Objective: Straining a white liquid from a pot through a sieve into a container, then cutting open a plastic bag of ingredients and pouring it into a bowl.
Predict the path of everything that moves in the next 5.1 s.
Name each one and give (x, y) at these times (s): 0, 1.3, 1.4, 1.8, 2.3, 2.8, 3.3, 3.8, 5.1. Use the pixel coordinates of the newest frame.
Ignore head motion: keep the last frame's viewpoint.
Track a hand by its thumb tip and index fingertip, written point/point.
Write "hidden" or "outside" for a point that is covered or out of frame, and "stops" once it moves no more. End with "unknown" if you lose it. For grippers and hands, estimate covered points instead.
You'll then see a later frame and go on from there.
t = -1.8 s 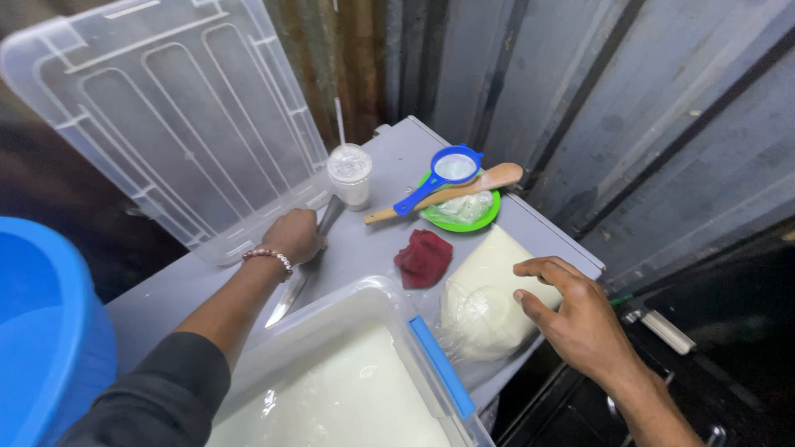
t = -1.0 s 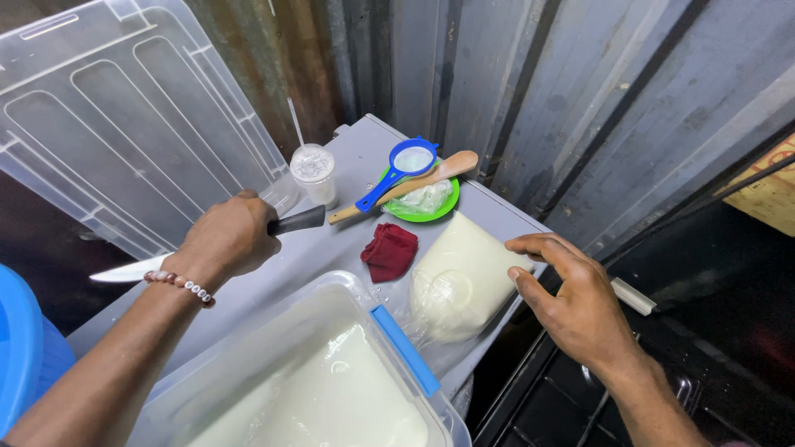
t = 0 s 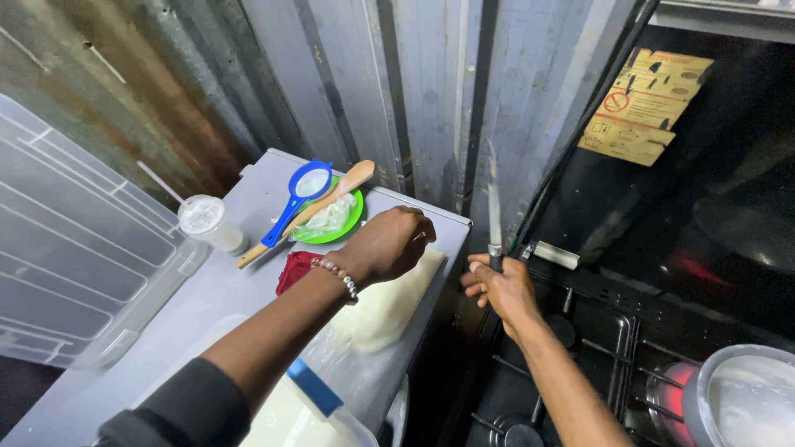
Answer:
black-handled kitchen knife: (494, 236) outside outside outside outside (521, 326) (451, 291) (444, 281) (414, 229)
aluminium pot: (749, 400) (780, 430) (778, 430) (695, 438) (543, 435) (541, 400) stops
plastic bag of milk: (388, 304) (388, 304) (388, 304) (388, 304) (388, 304) (372, 296) (364, 295) (356, 293) (343, 292)
left hand: (417, 242)/(421, 245) (420, 257)/(412, 259) (420, 257)/(416, 259) (423, 255)/(412, 261) (424, 253)/(424, 258) (420, 249)/(424, 253) (414, 244)/(418, 246) (407, 244)/(412, 246) (389, 259)/(390, 257)
right hand: (472, 268)/(469, 261) outside outside outside outside (512, 366)/(504, 356) (455, 319)/(453, 311) (438, 315)/(443, 312) (393, 247)/(390, 247)

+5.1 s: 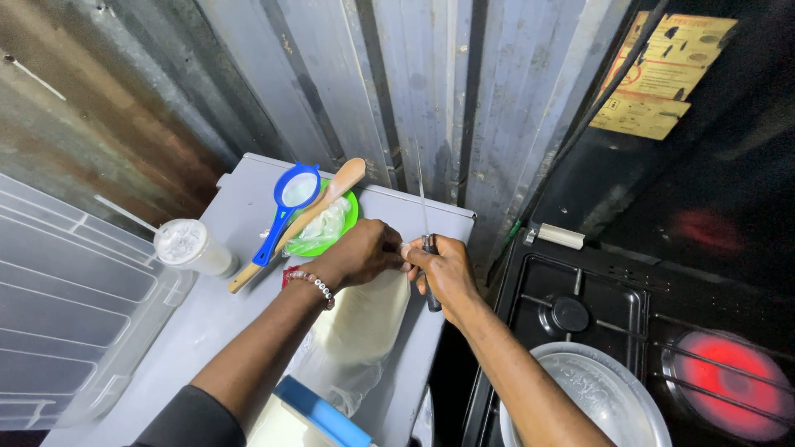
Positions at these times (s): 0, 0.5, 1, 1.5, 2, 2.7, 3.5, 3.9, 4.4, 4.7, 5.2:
black-handled kitchen knife: (426, 230) (438, 244) (424, 295) (427, 324) (449, 327) (401, 223) (420, 225) (440, 234) (480, 286) (472, 282) (467, 272)
plastic bag of milk: (361, 310) (361, 311) (356, 310) (352, 311) (351, 311) (352, 311) (360, 307) (366, 297) (383, 307) (394, 310) (377, 305)
left hand: (401, 264)/(401, 261) (401, 255)/(399, 256) (390, 251)/(388, 254) (385, 249)/(386, 246) (374, 246)/(386, 246) (386, 243)/(386, 246) (352, 278)/(340, 272) (316, 357)/(331, 292) (306, 313)/(313, 315) (385, 324)/(389, 289) (446, 308)/(447, 317)
right hand: (405, 251)/(402, 252) (430, 271)/(426, 265) (423, 308)/(423, 327) (431, 338)/(420, 345) (425, 347)/(427, 355) (389, 257)/(390, 246) (394, 252)/(398, 250) (407, 257)/(416, 257) (442, 302)/(445, 303) (437, 302)/(439, 302) (443, 298)/(444, 299)

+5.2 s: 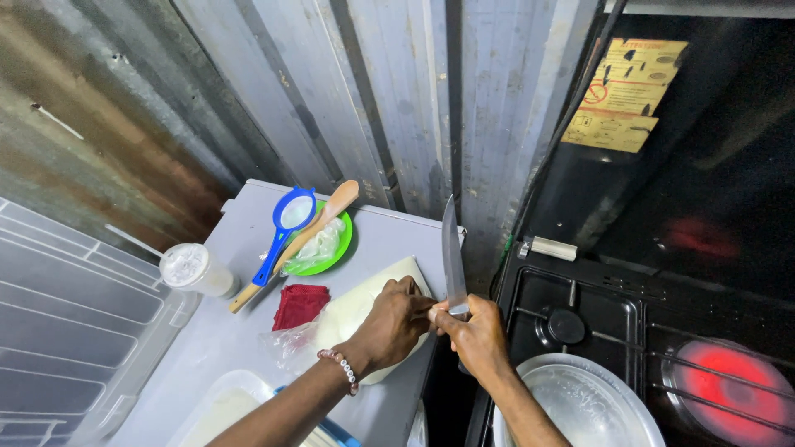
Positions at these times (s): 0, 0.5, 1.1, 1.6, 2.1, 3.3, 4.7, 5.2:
black-handled kitchen knife: (456, 286) (471, 290) (455, 365) (454, 381) (453, 384) (449, 382) (440, 355) (488, 325)
left hand: (437, 321)/(437, 330) (430, 308)/(430, 315) (426, 299)/(424, 309) (430, 298)/(408, 313) (429, 302)/(419, 315) (424, 299)/(420, 309) (404, 297)/(416, 310) (417, 300)/(421, 310)
right hand: (433, 311)/(435, 313) (438, 307)/(438, 310) (463, 375)/(442, 389) (467, 407)/(440, 421) (470, 411)/(442, 421) (459, 394)/(438, 421) (444, 365)/(431, 379) (453, 311)/(449, 318)

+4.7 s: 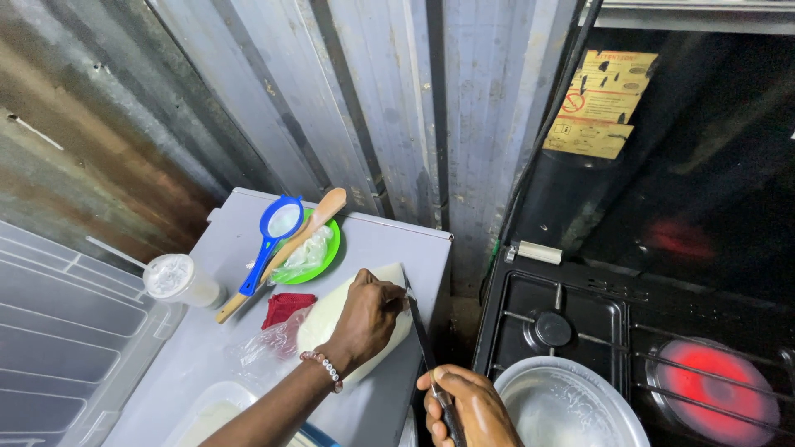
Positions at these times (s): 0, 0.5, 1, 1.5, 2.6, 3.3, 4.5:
black-handled kitchen knife: (429, 360) (475, 329) (440, 273) (465, 294) (498, 258) (440, 250) (398, 254)
left hand: (393, 303)/(405, 315) (406, 306)/(410, 316) (412, 304)/(410, 311) (406, 303)/(419, 305) (408, 304)/(413, 300) stops
right hand: (433, 369)/(420, 384) (441, 315)/(437, 323) (422, 301)/(422, 306) (429, 300)/(430, 307) (485, 287)/(481, 280) (440, 264)/(441, 252) (425, 278)/(415, 266)

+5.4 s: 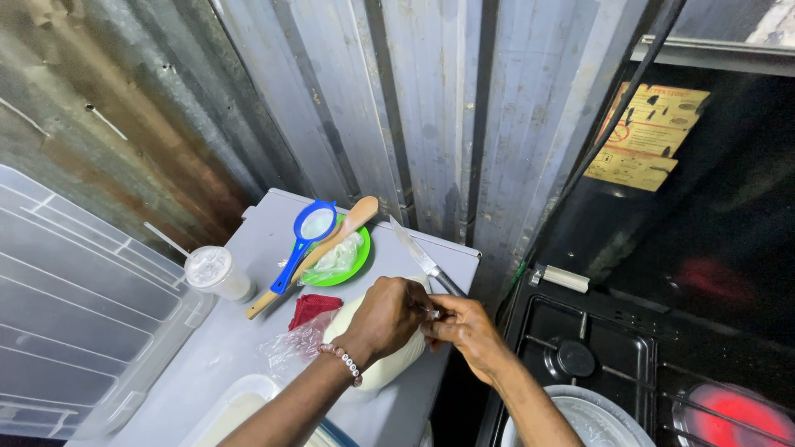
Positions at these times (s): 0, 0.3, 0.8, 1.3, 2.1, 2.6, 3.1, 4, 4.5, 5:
plastic bag of milk: (378, 335) (376, 336) (376, 336) (374, 336) (373, 333) (376, 328) (376, 319) (452, 331) (547, 388) outside
left hand: (414, 315)/(430, 314) (416, 311)/(427, 308) (420, 305)/(425, 302) (422, 301)/(419, 301) (325, 383)/(320, 315) (321, 339)/(318, 355) (308, 327)/(314, 333) (385, 321)/(394, 323) (462, 379)/(485, 375) outside
right hand: (420, 328)/(413, 303) (419, 327)/(414, 318) (418, 326)/(414, 321) (417, 314)/(411, 319) (413, 306)/(408, 311) (422, 304)/(414, 311) (431, 302)/(421, 307) (538, 288)/(521, 291) (665, 319)/(639, 320) (688, 382)/(665, 385)

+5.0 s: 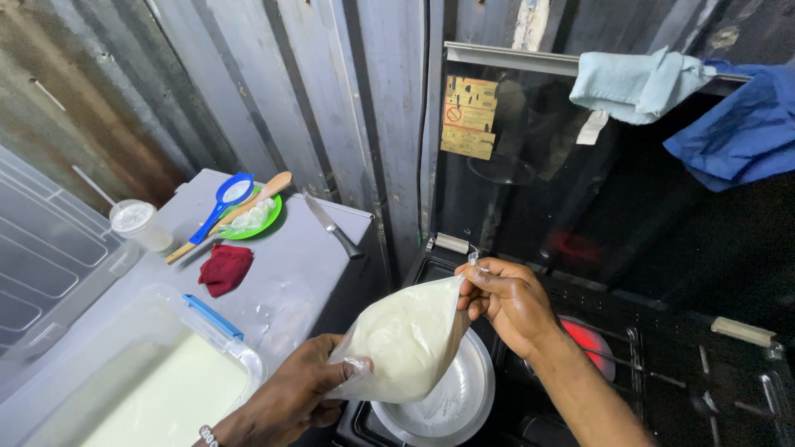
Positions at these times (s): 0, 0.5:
plastic bag of milk: (404, 340) (387, 362)
left hand: (372, 360)/(364, 358) (353, 421)/(349, 424)
right hand: (466, 269)/(456, 275) (444, 285)/(435, 292)

